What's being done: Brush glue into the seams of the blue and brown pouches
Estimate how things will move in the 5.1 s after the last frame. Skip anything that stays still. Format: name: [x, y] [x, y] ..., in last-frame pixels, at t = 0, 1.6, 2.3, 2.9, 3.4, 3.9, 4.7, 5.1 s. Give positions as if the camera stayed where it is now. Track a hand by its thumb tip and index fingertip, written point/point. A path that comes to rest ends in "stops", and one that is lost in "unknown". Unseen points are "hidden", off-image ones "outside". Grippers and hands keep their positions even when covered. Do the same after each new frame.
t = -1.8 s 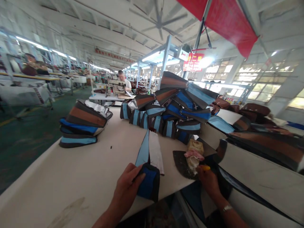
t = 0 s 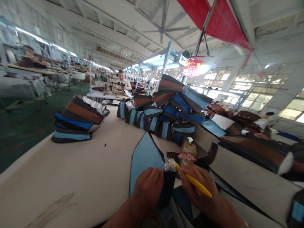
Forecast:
yellow-handled glue brush: [188, 177] [192, 185] [217, 191] [220, 196] [232, 201] [234, 204] [211, 190] [157, 175]
pouch with royal blue and brown ends: [150, 168] [129, 177] [129, 183] [131, 182] [132, 182] [138, 184] [129, 189] [132, 204]
left hand: [162, 177]/[162, 176] [113, 181]/[115, 177] [148, 149]/[143, 160] [143, 157]/[137, 163] [161, 154]/[156, 143] [107, 209]/[101, 206] [124, 187]/[126, 171] [122, 191]/[127, 168]
right hand: [183, 177]/[180, 173] [188, 185]/[186, 181] [223, 190]/[216, 188] [221, 195]/[217, 192] [236, 203]/[229, 198] [239, 205]/[230, 200] [196, 185]/[196, 179] [150, 170]/[147, 169]

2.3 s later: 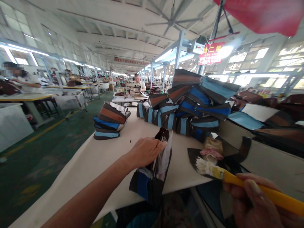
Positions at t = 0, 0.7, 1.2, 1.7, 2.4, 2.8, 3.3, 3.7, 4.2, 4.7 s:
yellow-handled glue brush: [245, 184] [250, 190] [268, 199] [269, 201] [235, 179] [176, 162] [180, 152] [222, 165] [190, 170] [206, 173]
pouch with royal blue and brown ends: [153, 170] [155, 170] [155, 171] [161, 171] [154, 174] [157, 185] [153, 183] [149, 172] [140, 181] [141, 177]
left hand: [167, 141]/[163, 151] [163, 149]/[159, 154] [180, 147]/[175, 137] [138, 187]/[133, 184] [149, 172]/[150, 159] [148, 173]/[150, 157] [138, 169]/[140, 154] [125, 150]/[130, 144] [108, 166]/[111, 161] [129, 190]/[124, 186]
right hand: [252, 183]/[244, 182] [250, 188]/[245, 185] [273, 201]/[265, 196] [276, 202]/[265, 197] [217, 173]/[217, 169] [170, 157]/[167, 156] [168, 151]/[167, 146] [213, 160]/[213, 155] [189, 170]/[188, 165] [204, 172]/[203, 171]

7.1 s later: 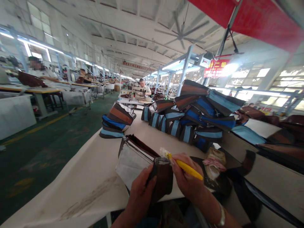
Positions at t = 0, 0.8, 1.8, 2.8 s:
yellow-handled glue brush: [181, 165] [185, 161] [188, 165] [172, 158]
pouch with royal blue and brown ends: [145, 168] [148, 168] [148, 173] [155, 177]
left hand: [154, 177]/[157, 165] [162, 183]/[165, 178] [123, 184]/[125, 180] [147, 180]/[147, 168]
right hand: [173, 163]/[170, 162] [178, 161]/[177, 164] [187, 160]/[187, 159] [168, 151]/[169, 154]

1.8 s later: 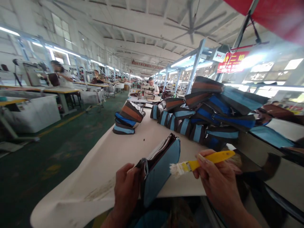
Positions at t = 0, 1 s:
yellow-handled glue brush: [202, 162] [185, 155]
pouch with royal blue and brown ends: [159, 168] [167, 172]
left hand: [137, 176]/[138, 173] [159, 174]/[159, 163]
right hand: [201, 157]/[200, 156] [181, 147]/[181, 151]

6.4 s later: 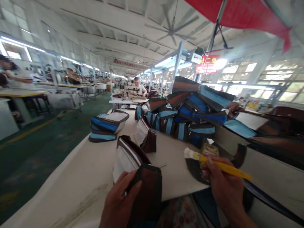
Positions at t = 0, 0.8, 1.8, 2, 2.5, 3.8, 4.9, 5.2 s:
yellow-handled glue brush: [216, 164] [183, 187] [205, 189] [205, 193] [174, 192] [147, 195] [115, 214] [172, 213]
pouch with light blue and brown ends: [138, 177] [140, 175] [140, 177] [143, 178] [138, 180] hidden [118, 193] [91, 210]
left hand: [139, 183]/[138, 173] [149, 180]/[150, 172] [150, 185]/[154, 179] [157, 194]/[161, 187] [160, 202]/[163, 196] unknown
right hand: [210, 163]/[211, 161] [174, 184]/[172, 179] [192, 187]/[191, 179] [188, 187]/[187, 182] [173, 192]/[169, 196] [158, 185]/[155, 184] [119, 227]/outside [165, 211]/[164, 209]

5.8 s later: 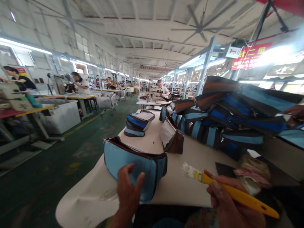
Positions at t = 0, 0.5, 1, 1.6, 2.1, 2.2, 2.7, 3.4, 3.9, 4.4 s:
yellow-handled glue brush: [227, 189] [217, 183] [204, 181] [182, 164] [203, 162] [195, 166] [211, 165] [185, 179] [220, 161] [159, 181]
pouch with light blue and brown ends: [135, 166] [142, 169] [150, 174] [150, 177] [150, 176] [150, 175] [151, 174] [150, 175] [153, 174] [147, 190]
left hand: [139, 169]/[130, 163] [157, 172]/[157, 163] [163, 182]/[162, 172] [163, 186]/[164, 179] [158, 184]/[155, 171] [158, 183]/[156, 171] [163, 182]/[166, 176] [173, 190]/[175, 193] [152, 193]/[158, 188] [129, 219]/[129, 192]
right hand: [213, 185]/[214, 181] [203, 179]/[203, 178] [188, 174]/[185, 175] [179, 163]/[178, 166] [191, 160]/[191, 161] [193, 162]/[193, 163] [200, 162]/[199, 164] [182, 180]/[182, 185] [213, 159]/[213, 160] [165, 173]/[166, 183]

